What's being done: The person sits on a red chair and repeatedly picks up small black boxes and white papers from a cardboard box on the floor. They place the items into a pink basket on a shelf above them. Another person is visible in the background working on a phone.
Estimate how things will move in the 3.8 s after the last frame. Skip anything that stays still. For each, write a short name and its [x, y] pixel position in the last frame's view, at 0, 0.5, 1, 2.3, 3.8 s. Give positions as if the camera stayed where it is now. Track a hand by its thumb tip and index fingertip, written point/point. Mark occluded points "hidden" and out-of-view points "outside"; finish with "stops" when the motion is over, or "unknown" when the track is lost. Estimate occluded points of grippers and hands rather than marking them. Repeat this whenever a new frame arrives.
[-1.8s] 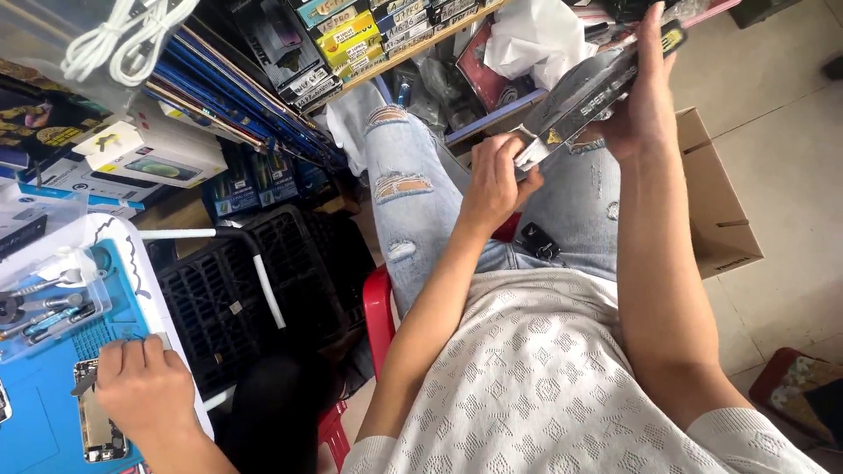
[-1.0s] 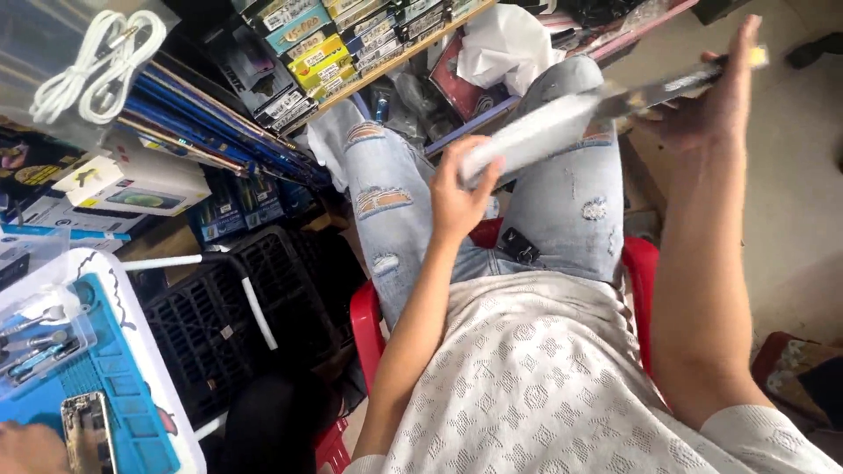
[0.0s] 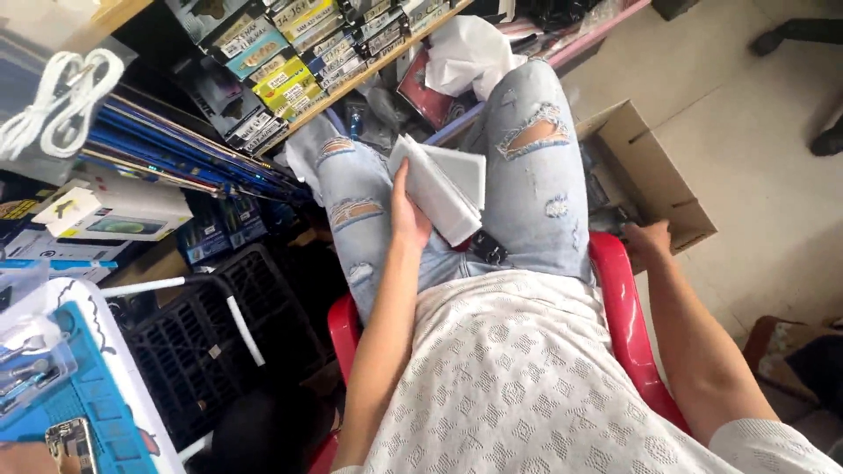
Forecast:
left hand: [407, 151]/[418, 158] [394, 160]/[412, 161] [404, 162]/[426, 157] [414, 171]/[437, 171] [447, 179]/[446, 170]
right hand: [631, 226]/[650, 223] [438, 207]/[448, 171] [434, 207]/[430, 183] [448, 187]/[449, 164] [492, 131]/[490, 121]

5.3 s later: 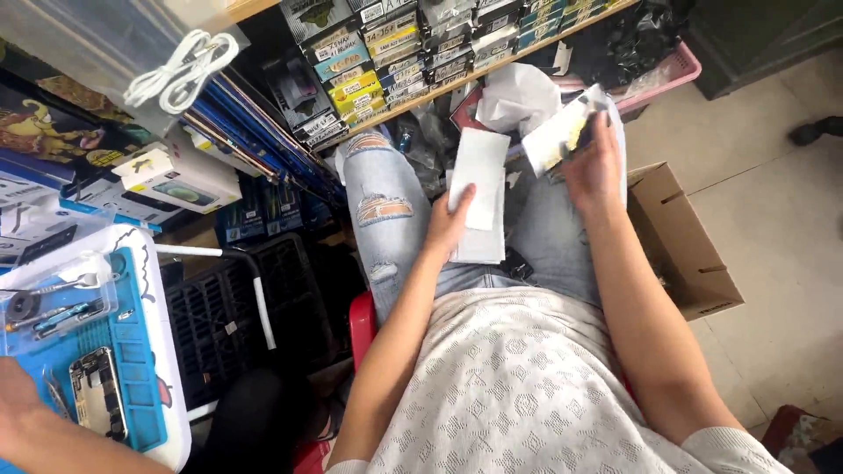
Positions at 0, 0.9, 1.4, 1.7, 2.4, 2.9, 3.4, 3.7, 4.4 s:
stack of white paper sleeves: [478, 198] [486, 212] [479, 213] [485, 217] [472, 211] [480, 212] [476, 211] [484, 217] [481, 216]
black screen protector with gold print: [565, 130] [512, 161] [503, 149] [508, 160] [480, 142] [498, 153] [490, 149] [508, 162] [505, 156]
right hand: [597, 99]/[593, 94] [524, 143]/[527, 110] [488, 178]/[468, 173] [528, 141]/[534, 106] [484, 188]/[468, 186] [517, 149]/[526, 114] [490, 174]/[474, 167] [527, 143]/[539, 111] [498, 164]/[482, 153]

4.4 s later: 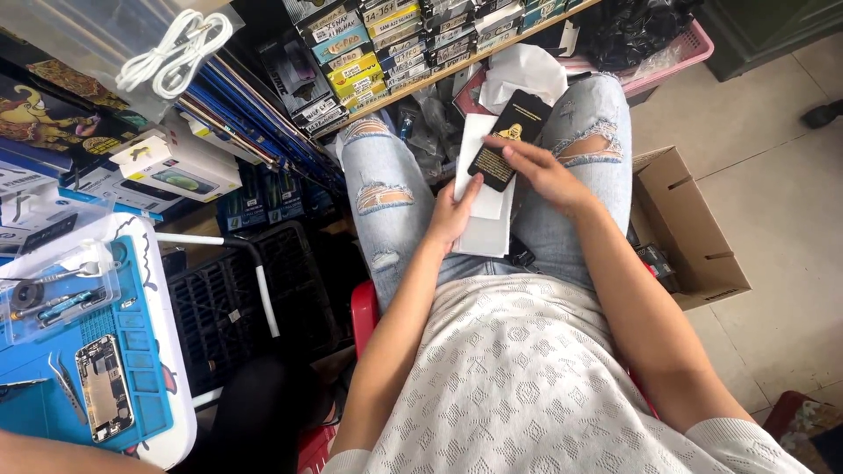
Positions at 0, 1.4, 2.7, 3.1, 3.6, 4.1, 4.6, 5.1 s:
black screen protector with gold print: [510, 140] [489, 130] [506, 136] [515, 145] [510, 137] [508, 139] [488, 127] [510, 138]
left hand: [489, 172]/[487, 192] [472, 163]/[476, 185] [482, 166]/[482, 189] [495, 173]/[494, 193] [485, 167]/[485, 190] [480, 173]/[485, 178] [468, 164]/[475, 179] [483, 171]/[487, 184]
right hand: [502, 147]/[485, 137] [490, 165]/[478, 142] [489, 164]/[476, 150] [521, 134]/[536, 91] [488, 168]/[473, 157] [506, 148]/[504, 111] [485, 179]/[473, 175] [528, 127]/[538, 92]

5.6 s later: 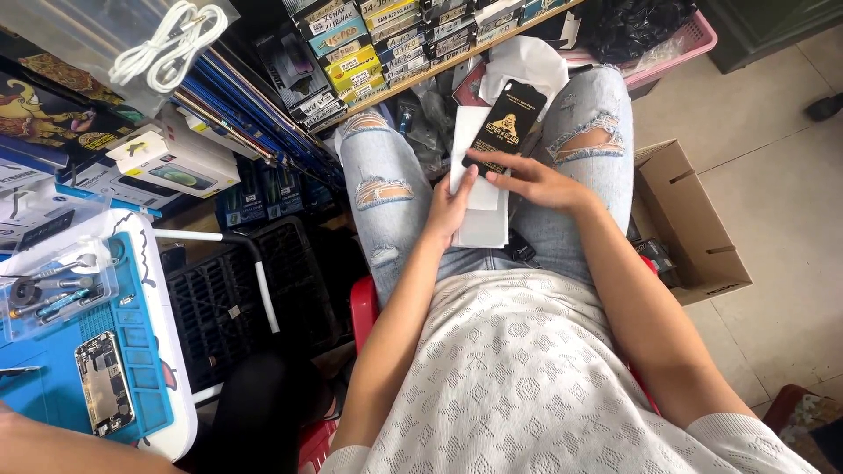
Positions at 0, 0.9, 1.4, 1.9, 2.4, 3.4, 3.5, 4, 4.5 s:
black screen protector with gold print: [504, 129] [502, 129] [507, 132] [483, 122] [495, 126] [512, 135] [509, 131] [528, 135] [537, 118]
left hand: [482, 162]/[482, 185] [479, 160]/[481, 181] [481, 163]/[484, 178] [466, 159]/[472, 178] [477, 159]/[480, 178] [488, 164]/[487, 185] [486, 163]/[485, 184] [480, 161]/[488, 166] [479, 165]/[482, 166]
right hand: [484, 175]/[468, 151] [487, 163]/[472, 142] [522, 126]/[534, 86] [483, 173]/[468, 160] [519, 128]/[518, 100] [531, 117]/[571, 77] [537, 116]/[566, 88] [522, 122]/[525, 117] [547, 108]/[545, 109]

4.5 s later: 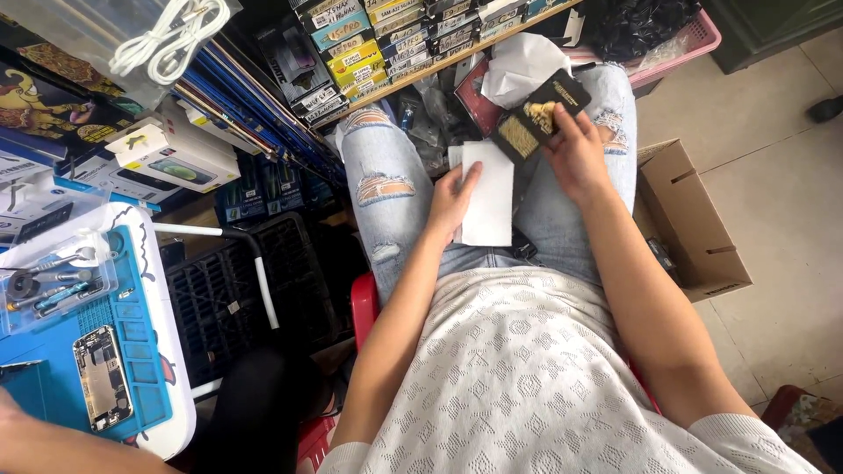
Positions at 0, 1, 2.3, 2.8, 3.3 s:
black screen protector with gold print: [541, 116] [543, 102] [518, 132] [505, 141] [494, 142]
left hand: [482, 162]/[484, 163] [499, 173]/[498, 175] [489, 171]/[490, 166] [491, 168]/[495, 169] [479, 165]/[487, 165]
right hand: [552, 106]/[549, 107] [562, 102]/[558, 98] [532, 123]/[541, 93] [525, 127]/[522, 106] [512, 139]/[501, 138]

